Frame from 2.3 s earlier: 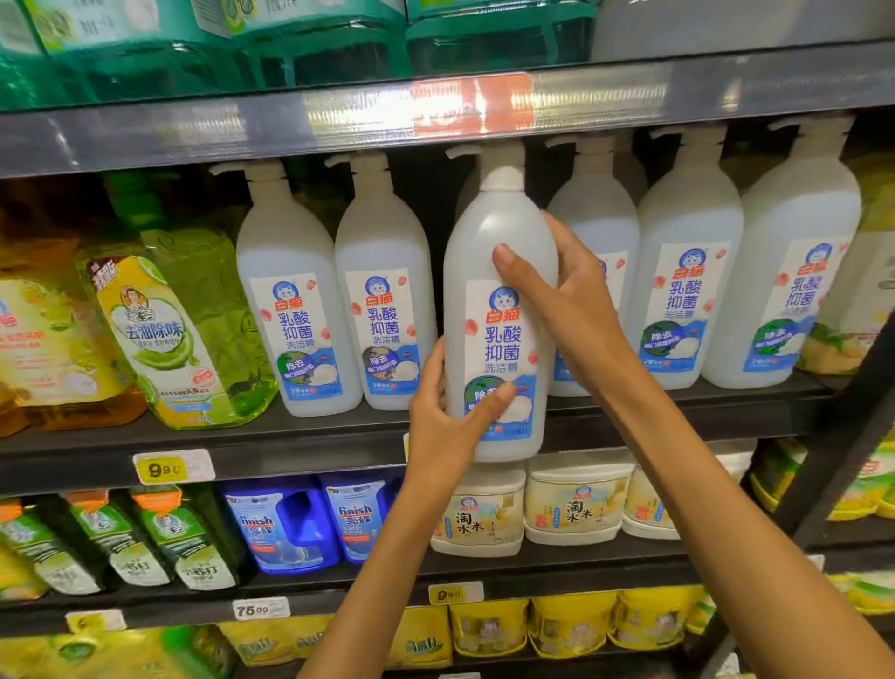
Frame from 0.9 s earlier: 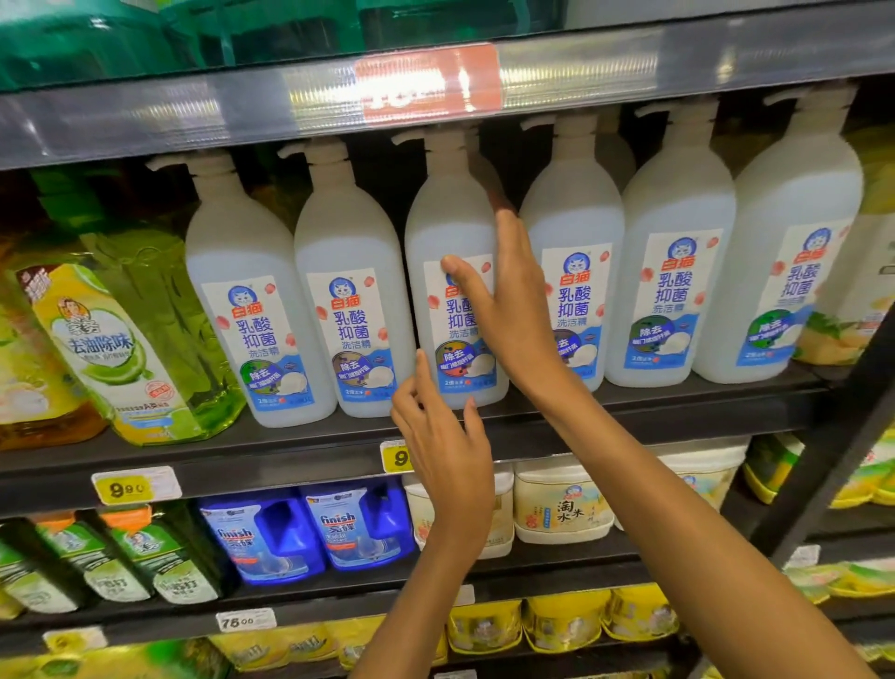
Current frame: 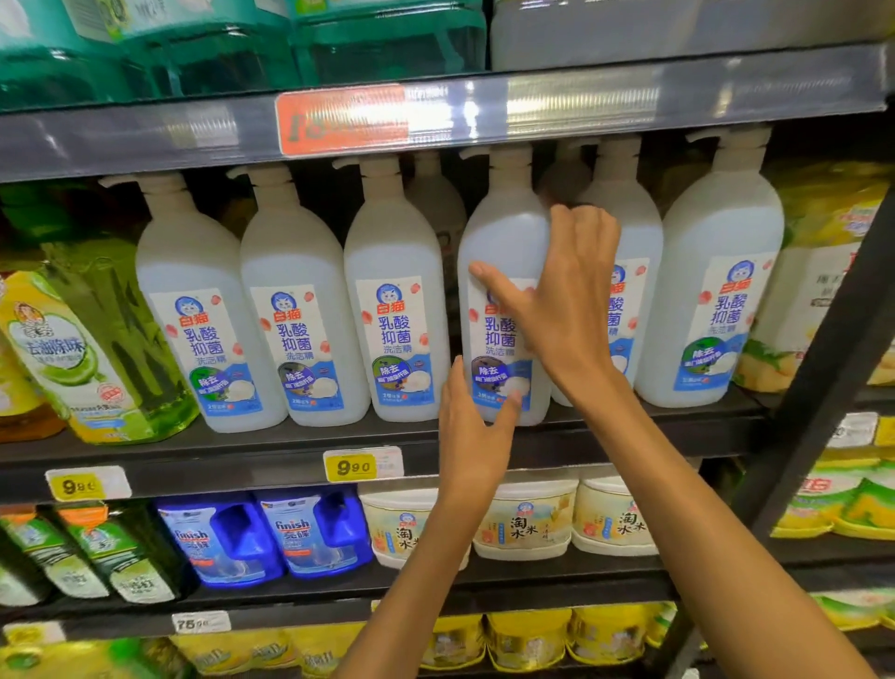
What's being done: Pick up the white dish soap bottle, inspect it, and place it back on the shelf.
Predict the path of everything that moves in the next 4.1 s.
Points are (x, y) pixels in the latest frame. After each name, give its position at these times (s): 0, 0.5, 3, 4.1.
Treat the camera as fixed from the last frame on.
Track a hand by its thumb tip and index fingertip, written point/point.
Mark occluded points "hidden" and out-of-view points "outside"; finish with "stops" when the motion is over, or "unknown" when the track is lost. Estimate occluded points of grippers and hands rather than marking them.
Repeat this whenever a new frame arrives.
white dish soap pump bottle: (505, 294) (523, 320) outside outside
left hand: (516, 390)/(464, 350) (502, 400)/(465, 365) (447, 590)/(516, 590) (455, 574)/(513, 570)
right hand: (477, 258)/(543, 229) (486, 282)/(548, 211) (592, 439)/(565, 412) (590, 419)/(560, 394)

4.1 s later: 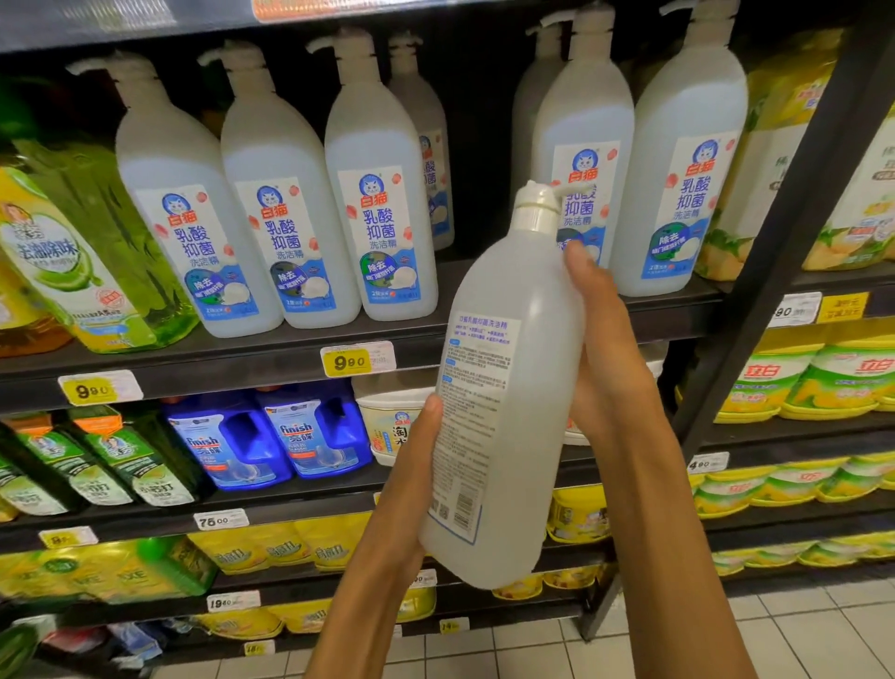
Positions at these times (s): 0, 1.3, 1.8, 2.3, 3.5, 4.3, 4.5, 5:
white dish soap pump bottle: (501, 399) (508, 382) (510, 381) (527, 380) (514, 360) (540, 323) (553, 328) (552, 315)
left hand: (444, 405)/(495, 417) (463, 401)/(501, 427) (470, 396)/(497, 392) (472, 391)/(519, 398) (458, 358)/(541, 369) (474, 366)/(473, 328) (491, 372)/(537, 363) (493, 362)/(515, 342)
right hand: (556, 261)/(532, 247) (539, 256)/(511, 244) (556, 261)/(533, 260) (583, 254)/(563, 242) (541, 226)/(530, 240) (613, 244)/(547, 241) (640, 245)/(556, 234) (605, 222)/(560, 217)

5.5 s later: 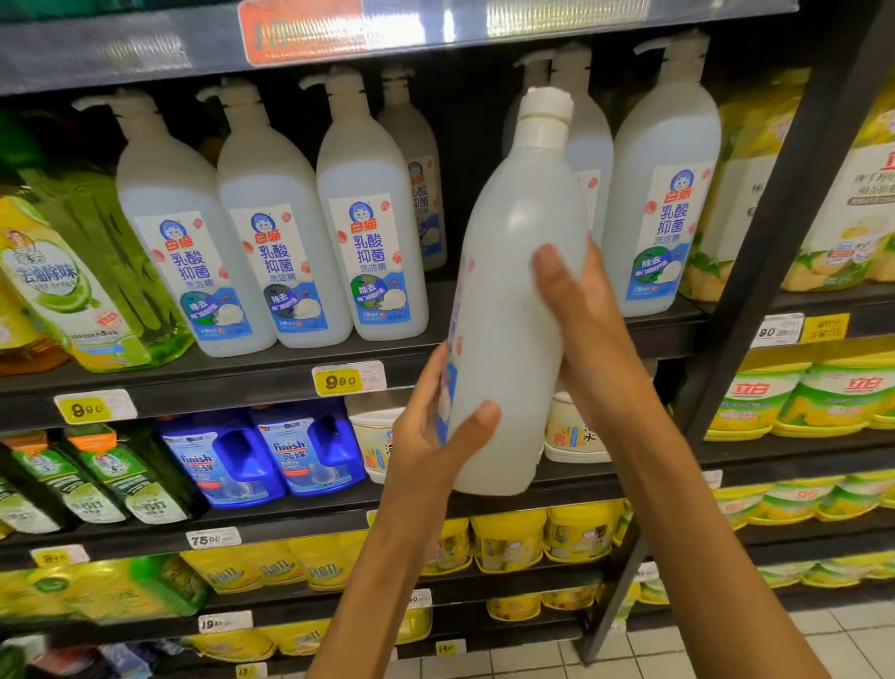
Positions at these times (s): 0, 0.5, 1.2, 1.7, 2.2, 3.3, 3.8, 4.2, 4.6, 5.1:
white dish soap pump bottle: (510, 308) (504, 317) (523, 296) (506, 356) (514, 375) (507, 325) (525, 288) (518, 271) (500, 300) (486, 251)
left hand: (506, 411)/(467, 340) (475, 409)/(487, 388) (495, 438)/(454, 355) (491, 406)/(503, 391) (470, 365)/(526, 367) (474, 414)/(526, 391) (540, 423)/(461, 312) (485, 404)/(468, 342) (431, 358)/(487, 350) (489, 334)/(454, 300)
right hand: (524, 234)/(532, 220) (576, 244)/(520, 227) (506, 368)/(538, 216) (528, 241)/(512, 238) (509, 263)/(489, 282) (586, 217)/(509, 205) (620, 274)/(524, 224) (504, 300)/(516, 218) (528, 251)/(481, 240) (470, 204)/(489, 198)

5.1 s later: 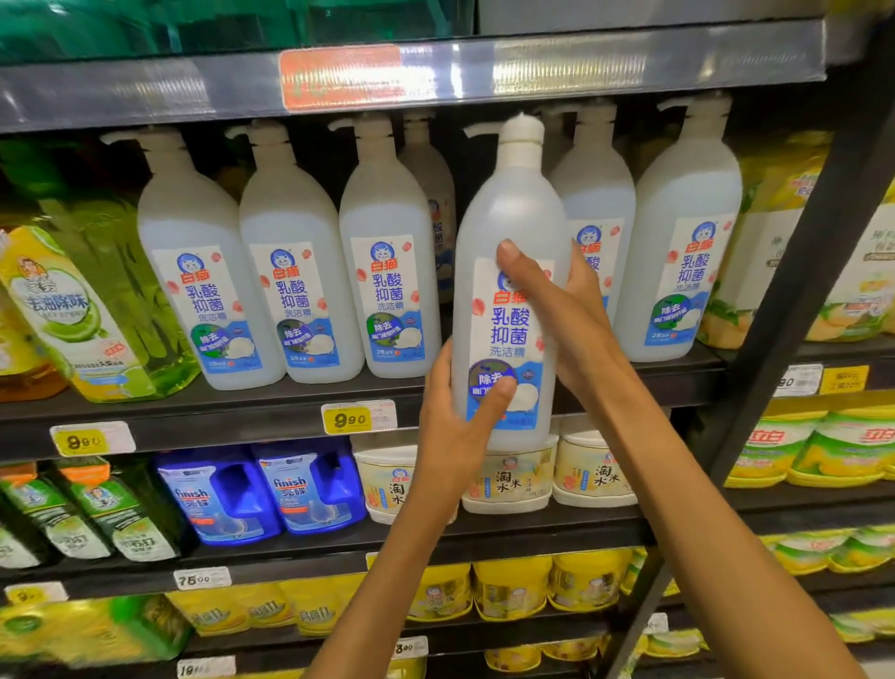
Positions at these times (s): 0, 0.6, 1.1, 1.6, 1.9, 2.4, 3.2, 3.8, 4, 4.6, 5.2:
white dish soap pump bottle: (510, 297) (490, 258) (476, 245) stops
white dish soap pump bottle: (594, 217) (594, 217) (594, 217) (594, 217) (603, 233) (665, 251) (740, 385) (755, 448) (858, 440) outside hidden
left hand: (511, 382)/(472, 341) (492, 350)/(440, 315) (481, 341)/(431, 302) (524, 352)/(502, 299) (585, 350)/(524, 309) (579, 351)/(527, 336) (535, 416)/(562, 419) (525, 418)/(585, 429) (600, 434)/(604, 416) (595, 445)/(626, 427) (673, 426)/(709, 393)
right hand: (499, 252)/(512, 243) (479, 245)/(536, 188) (477, 241)/(521, 199) (599, 189)/(635, 151) (585, 190)/(627, 202) (602, 219)/(630, 176) (585, 276)/(588, 239) (614, 290)/(585, 273) (628, 273)/(623, 240) (634, 272)/(620, 296) (646, 300)/(683, 341)

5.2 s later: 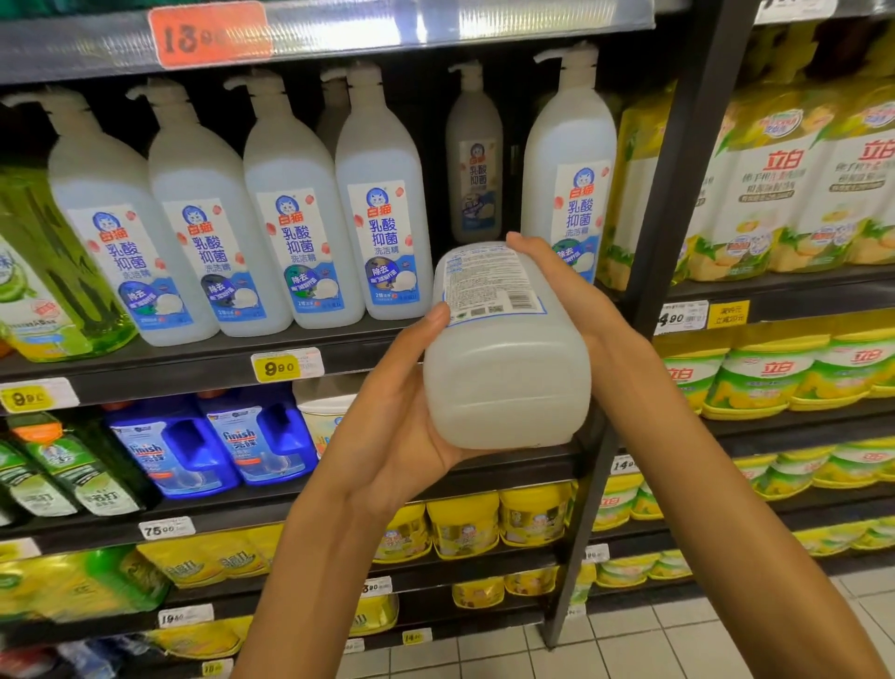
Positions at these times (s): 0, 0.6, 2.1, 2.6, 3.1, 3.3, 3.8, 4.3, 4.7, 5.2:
white dish soap pump bottle: (503, 343) (516, 268) (487, 256) (506, 269) (495, 296) (496, 302) (493, 293) (488, 207) (478, 190) (472, 170)
left hand: (457, 318)/(513, 299) (490, 357)/(490, 319) (487, 364)/(464, 334) (506, 392)/(474, 322) (523, 362)/(507, 347) (468, 327)/(500, 329) (479, 327)/(505, 330) (480, 269)/(475, 263) (478, 267)/(468, 254) (476, 262)/(450, 243)
right hand: (506, 236)/(512, 263) (522, 211)/(513, 184) (485, 220)/(493, 200) (514, 297)/(515, 217) (498, 223)/(495, 227) (499, 229)/(494, 247) (494, 221)/(481, 235) (508, 154)/(506, 142) (493, 156)/(503, 127) (487, 161)/(499, 123)

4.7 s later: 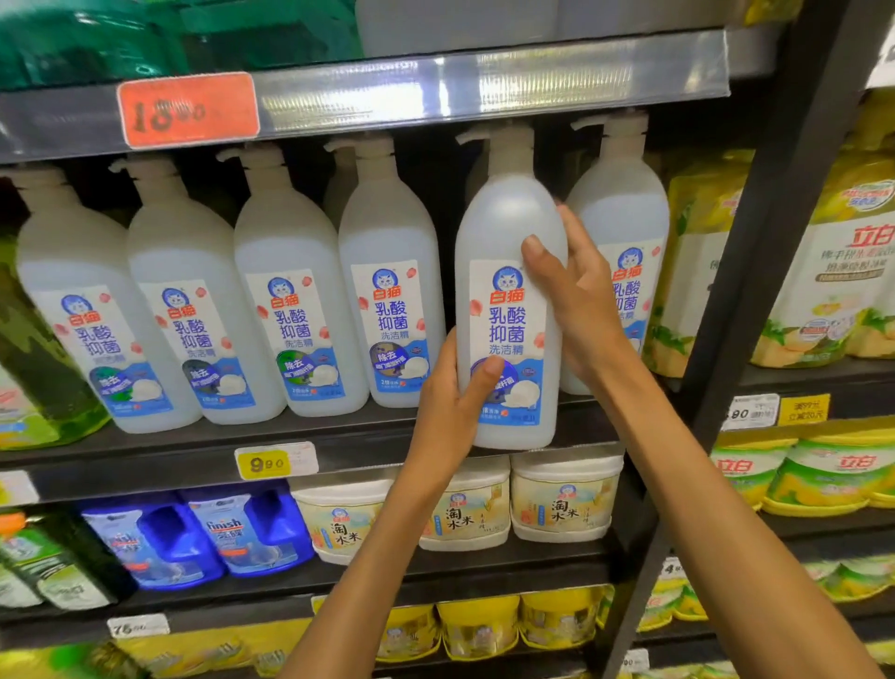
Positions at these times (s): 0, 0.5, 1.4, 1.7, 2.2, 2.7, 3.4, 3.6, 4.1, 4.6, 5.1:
white dish soap pump bottle: (509, 301) (501, 271) (492, 264) (489, 271) stops
white dish soap pump bottle: (620, 245) (620, 245) (620, 245) (620, 245) (624, 273) (640, 342) (552, 409) (552, 433) (542, 432) (555, 474) (581, 511)
left hand: (502, 360)/(491, 340) (500, 352)/(469, 320) (480, 380)/(441, 353) (559, 392)/(542, 345) (604, 394)/(550, 341) (601, 449)/(553, 391) (464, 432)/(517, 410) (517, 467)/(521, 502) (463, 436)/(520, 419) (474, 456)/(540, 443) (503, 459)/(567, 425)
right hand: (523, 237)/(536, 203) (515, 240)/(531, 196) (494, 260)/(519, 233) (617, 264)/(667, 223) (596, 266)/(643, 243) (615, 317)/(609, 299) (590, 271)/(567, 258) (596, 283)/(532, 279) (573, 279)/(556, 272) (584, 299)/(557, 314) (585, 339)/(556, 363)

